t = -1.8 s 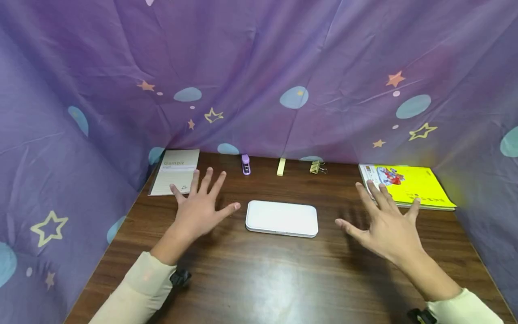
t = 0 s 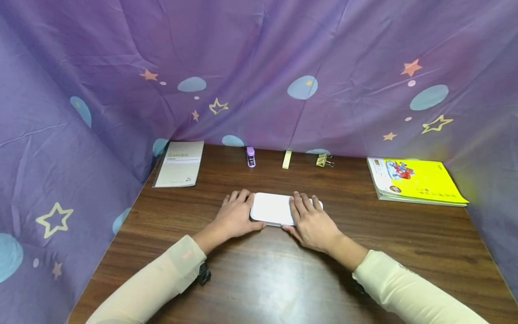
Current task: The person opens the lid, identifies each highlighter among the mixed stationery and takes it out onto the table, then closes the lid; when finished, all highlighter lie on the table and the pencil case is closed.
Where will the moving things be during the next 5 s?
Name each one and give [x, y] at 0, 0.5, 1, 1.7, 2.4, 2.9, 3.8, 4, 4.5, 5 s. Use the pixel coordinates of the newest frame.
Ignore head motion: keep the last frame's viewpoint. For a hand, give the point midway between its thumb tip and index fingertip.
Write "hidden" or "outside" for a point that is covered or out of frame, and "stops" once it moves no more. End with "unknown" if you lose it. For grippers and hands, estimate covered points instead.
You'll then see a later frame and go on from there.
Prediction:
white hinged pencil case: [279, 210] [279, 209] [279, 210] [287, 206] stops
right hand: [294, 211] [294, 211] [295, 205] [302, 182] [308, 193] [304, 201] [301, 202] stops

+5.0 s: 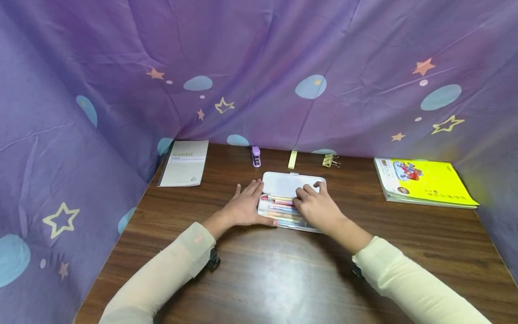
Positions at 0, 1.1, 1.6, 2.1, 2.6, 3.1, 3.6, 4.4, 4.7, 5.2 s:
pink highlighter: [285, 199] [324, 192] [356, 201] [362, 205] [363, 205] [365, 205] stops
blue highlighter: hidden hidden hidden hidden hidden hidden hidden hidden [285, 203] [310, 200]
right hand: [307, 203] [335, 194] [365, 202] [372, 205] [371, 204] [339, 197] [297, 209] [294, 209] [298, 204] [317, 199]

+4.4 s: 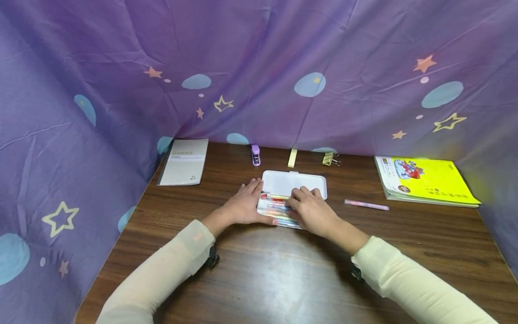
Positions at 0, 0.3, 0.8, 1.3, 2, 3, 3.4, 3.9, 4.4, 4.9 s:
blue highlighter: hidden [284, 201] [311, 199] [343, 197] [364, 208] [364, 207] [366, 209] [369, 211] stops
right hand: [294, 208] [297, 203] [317, 198] [351, 197] [372, 208] [372, 207] [355, 200] [302, 195] [293, 198] [297, 196]

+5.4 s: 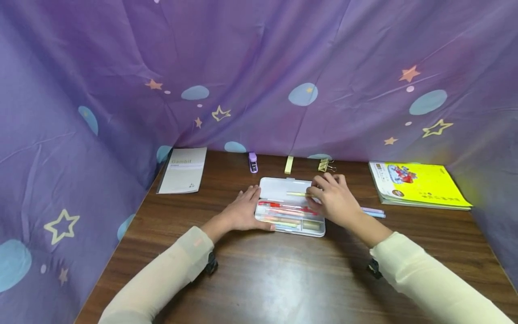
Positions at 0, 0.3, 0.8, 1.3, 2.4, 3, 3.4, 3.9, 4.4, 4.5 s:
yellow highlighter: [303, 194] [322, 195] [349, 210] [356, 215] [362, 216] stops
right hand: [314, 196] [333, 197] [358, 209] [367, 212] [357, 208] [295, 211] [292, 212] [291, 212] [292, 207] [295, 204]

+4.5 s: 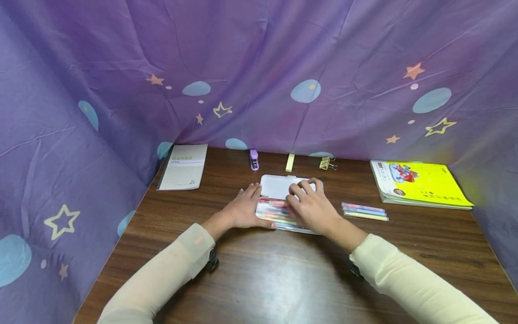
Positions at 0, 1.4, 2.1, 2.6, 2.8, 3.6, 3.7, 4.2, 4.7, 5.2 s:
pale orange highlighter: [282, 203] [353, 206] [363, 219] [365, 218] [364, 218] [370, 220] stops
right hand: [296, 202] [362, 205] [373, 218] [373, 218] [373, 217] [314, 211] [307, 213] [293, 213] stops

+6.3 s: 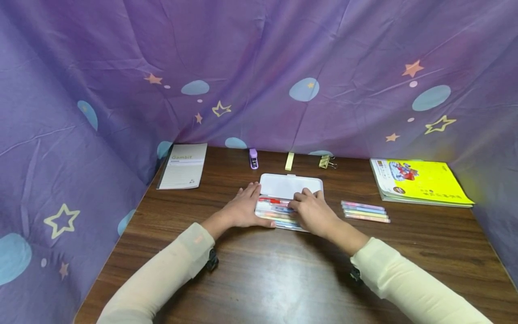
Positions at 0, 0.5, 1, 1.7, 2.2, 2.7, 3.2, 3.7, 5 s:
pale blue highlighter: [281, 209] [292, 207] [313, 205] [357, 216] [362, 222] [359, 221] [363, 222] [367, 223] [367, 223]
right hand: [297, 211] [306, 205] [328, 204] [371, 211] [376, 220] [373, 220] [354, 215] [296, 222] [288, 224]

